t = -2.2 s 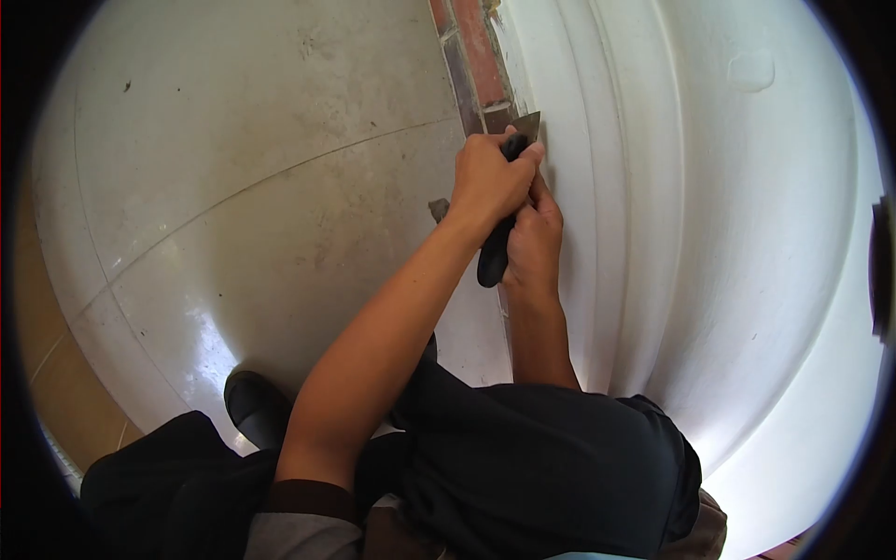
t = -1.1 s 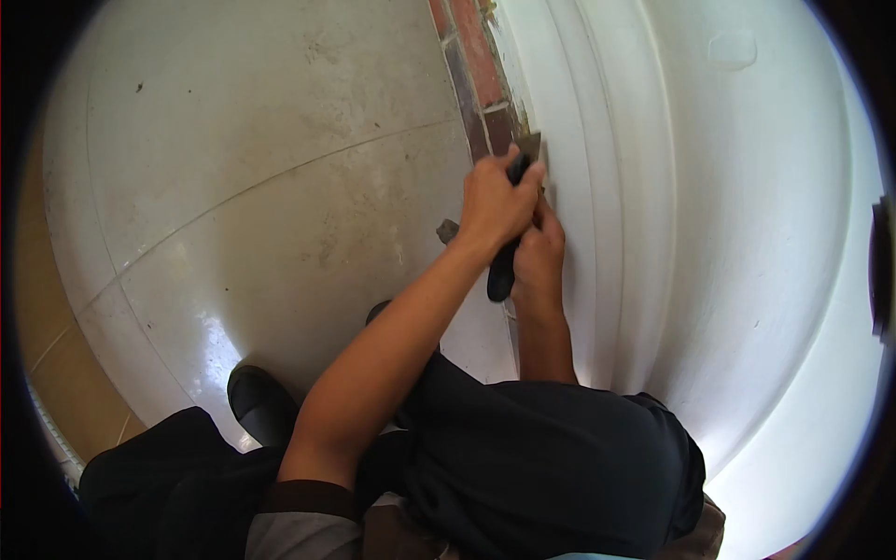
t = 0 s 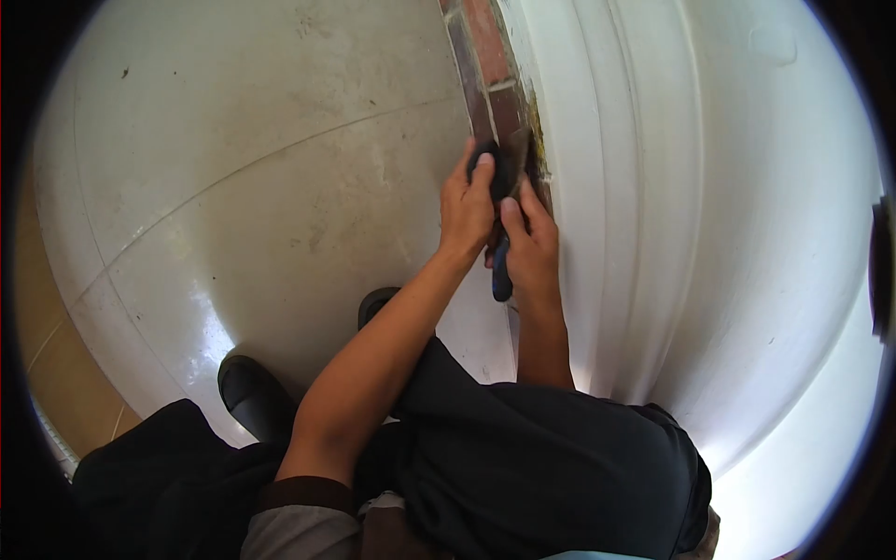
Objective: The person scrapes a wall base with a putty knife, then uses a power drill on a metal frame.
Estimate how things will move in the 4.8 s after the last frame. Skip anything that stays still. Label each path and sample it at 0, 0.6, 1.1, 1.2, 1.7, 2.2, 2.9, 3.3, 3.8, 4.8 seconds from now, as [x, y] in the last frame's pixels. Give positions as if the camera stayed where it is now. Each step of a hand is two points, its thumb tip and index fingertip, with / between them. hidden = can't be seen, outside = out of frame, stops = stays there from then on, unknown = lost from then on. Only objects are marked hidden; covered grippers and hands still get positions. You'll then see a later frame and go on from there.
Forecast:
putty knife with black and blue handle: [508, 213] [528, 235] [542, 238] [538, 235] [556, 246] [541, 243] [513, 240] [509, 198] [501, 173] [515, 230]
dark gray rag: [483, 162] [468, 192] [480, 214] [482, 220] [503, 207] [491, 185] [487, 183] [496, 172] [467, 236] [458, 163]
left hand: [489, 160]/[486, 155] [511, 179]/[487, 152] [521, 229]/[502, 187] [522, 242]/[507, 200] [549, 234]/[533, 183] [541, 210]/[530, 158] [480, 163]/[488, 166] [534, 163]/[503, 136] [530, 138]/[494, 124] [461, 128]/[466, 137]
right hand: [503, 204]/[510, 172] [525, 231]/[535, 192] [537, 240]/[544, 199] [533, 236]/[539, 192] [552, 249]/[555, 210] [536, 252]/[534, 212] [516, 226]/[501, 208] [521, 165]/[511, 148] [511, 154]/[502, 136] [518, 212]/[503, 208]

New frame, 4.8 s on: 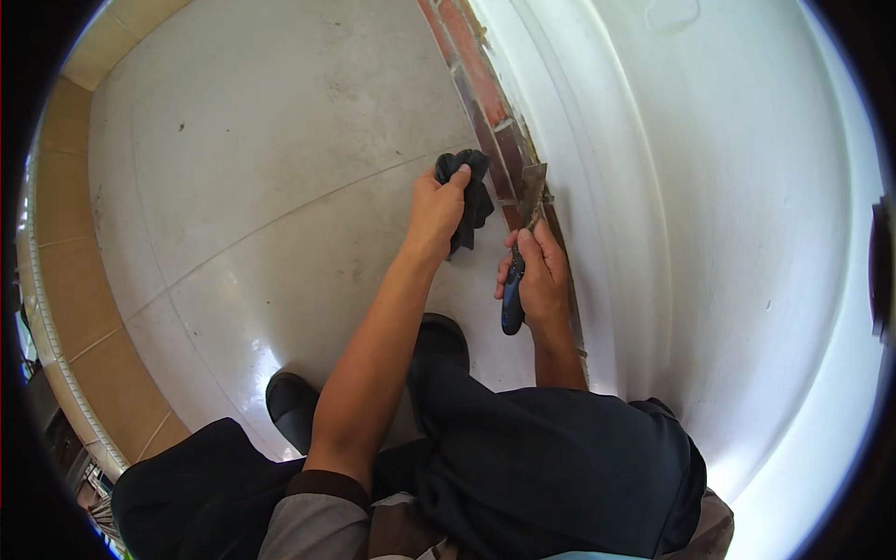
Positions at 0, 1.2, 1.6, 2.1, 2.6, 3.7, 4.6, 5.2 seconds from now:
putty knife with black and blue handle: [522, 246] [510, 226] [515, 232] [509, 219] [496, 203] [550, 250] [527, 271] [521, 295]
dark gray rag: [470, 196] [485, 182] [495, 189] [499, 186] [481, 165] [505, 229] [509, 248] [426, 125]
left hand: [469, 165]/[475, 173] [520, 180]/[498, 197] [525, 185]/[503, 207] [511, 183]/[504, 176] [475, 154]/[491, 156] [556, 257]/[537, 210] [547, 277]/[548, 237] [427, 66]/[427, 94]
right hand: [523, 230]/[510, 229] [514, 199]/[493, 195] [517, 198]/[496, 194] [507, 193]/[501, 178] [493, 180]/[485, 172] [558, 243]/[537, 237] [520, 271]/[518, 220] [517, 312]/[509, 277]

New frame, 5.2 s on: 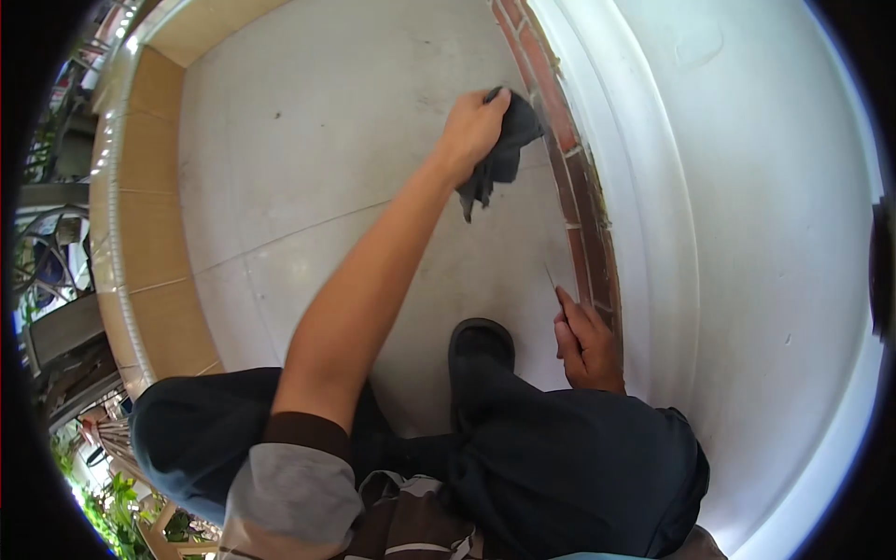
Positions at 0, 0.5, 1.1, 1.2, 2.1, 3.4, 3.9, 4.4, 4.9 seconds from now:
putty knife with black and blue handle: [567, 311] [537, 307] [545, 305] [548, 301] [548, 243] [571, 231] stops
dark gray rag: [501, 146] [389, 6] [409, 15] [416, 6] [446, 85] [544, 236] [545, 235] [552, 241] [550, 232]
left hand: [504, 92]/[504, 117] outside [441, 3]/outside [439, 6]/outside [499, 73]/[492, 72] [580, 167]/[576, 197] [582, 167]/[575, 192] [585, 169]/[579, 194] [583, 164]/[576, 187]
right hand: [560, 325]/[559, 292] [546, 341]/[541, 312] [552, 352]/[559, 327] [552, 354]/[562, 330] [550, 220]/[561, 199] [573, 193]/[574, 182] stops

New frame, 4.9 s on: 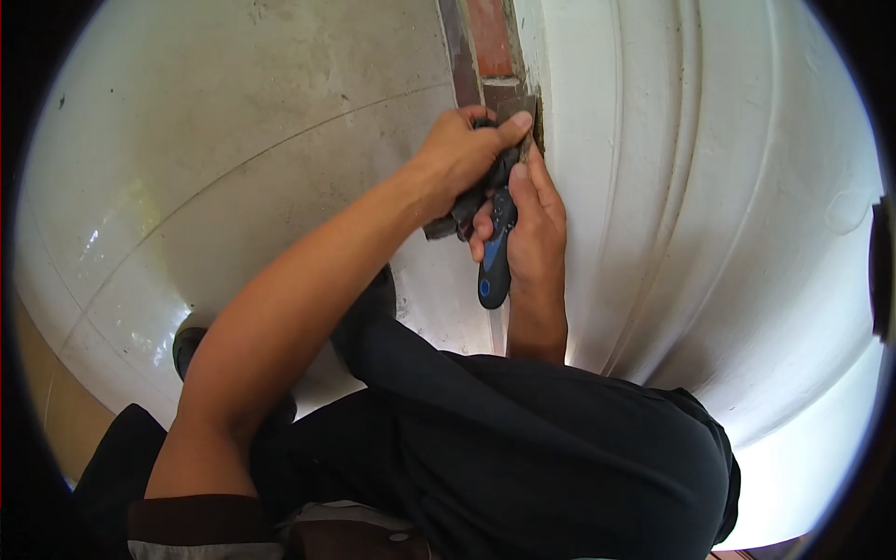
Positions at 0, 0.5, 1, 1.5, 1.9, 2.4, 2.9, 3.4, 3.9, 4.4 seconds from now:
putty knife with black and blue handle: [504, 200] [502, 197] [501, 193] [506, 196] [498, 188] [507, 186] [509, 191] [505, 184] [500, 175] [502, 195]
dark gray rag: [469, 200] [468, 195] [467, 192] [472, 197] [468, 181] [475, 185] [479, 193] [474, 184] [473, 176] [474, 197]
left hand: [524, 112]/[502, 131] [524, 113]/[507, 140] [519, 104]/[504, 133] [511, 107]/[500, 132] [522, 107]/[508, 136] [529, 102]/[515, 128] [534, 106]/[516, 129] [528, 99]/[514, 124] [531, 97]/[515, 119] [527, 111]/[511, 127]
right hand: [519, 161]/[508, 130] [518, 160]/[512, 125] [515, 155]/[508, 125] [521, 155]/[512, 121] [515, 151]/[509, 122] [521, 148]/[513, 115] [527, 154]/[516, 120] [523, 147]/[513, 115] [519, 141]/[507, 115] [524, 157]/[514, 129]

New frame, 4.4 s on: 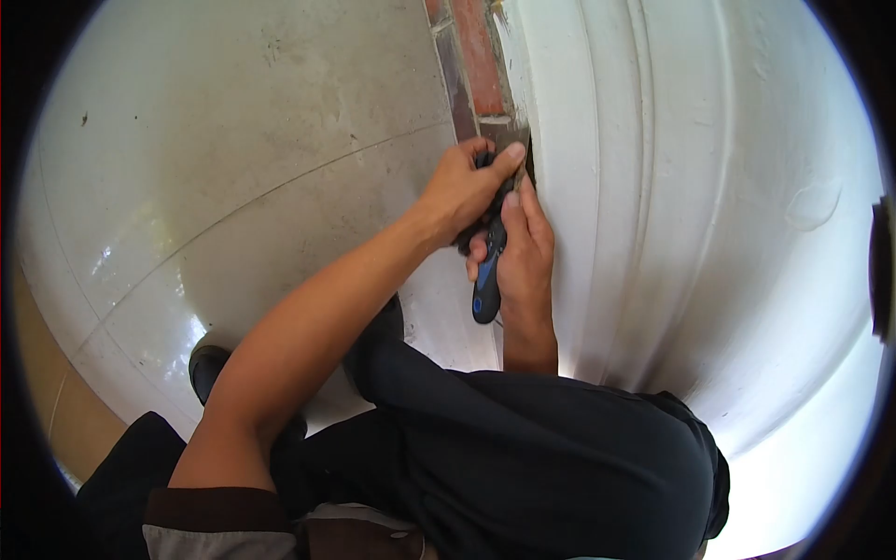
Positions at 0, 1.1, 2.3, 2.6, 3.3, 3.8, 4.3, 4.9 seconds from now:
putty knife with black and blue handle: [497, 224] [501, 213] [497, 209] [503, 217] [497, 197] [547, 279] [534, 283] [532, 289]
dark gray rag: [473, 227] [475, 218] [468, 212] [474, 220] [466, 197] [483, 128] [503, 110] [515, 179]
left hand: [517, 146]/[505, 160] [519, 138]/[503, 154] [516, 123]/[504, 154] [510, 132]/[504, 166] [510, 114]/[501, 155] [485, 131]/[480, 118] [516, 108]/[499, 113] [529, 170]/[515, 172]
right hand: [515, 189]/[506, 163] [515, 183]/[507, 152] [509, 172]/[501, 143] [515, 185]/[505, 156] [504, 165]/[489, 140] [553, 273]/[535, 260] [540, 283]/[521, 269] [536, 293]/[518, 276]

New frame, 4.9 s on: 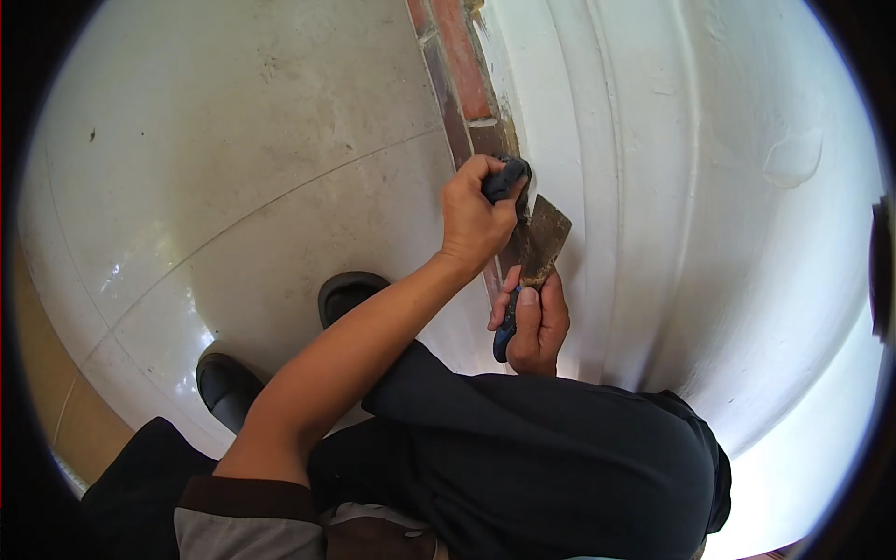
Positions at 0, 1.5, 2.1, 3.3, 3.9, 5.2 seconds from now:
putty knife with black and blue handle: [526, 286] [482, 209] [471, 181] [489, 214] [486, 208] [482, 196]
dark gray rag: [505, 179] [473, 159] [387, 173] [406, 209] [401, 200] [394, 178]
left hand: [518, 169]/[506, 172] [506, 151]/[480, 120] [498, 115]/[483, 100] [507, 146]/[488, 122] [508, 140]/[484, 112] [513, 128]/[495, 96]
right hand: [530, 289]/[512, 273] [496, 165]/[468, 149] [482, 131]/[459, 119] [503, 160]/[472, 148] [499, 152]/[466, 143] [504, 139]/[471, 129]

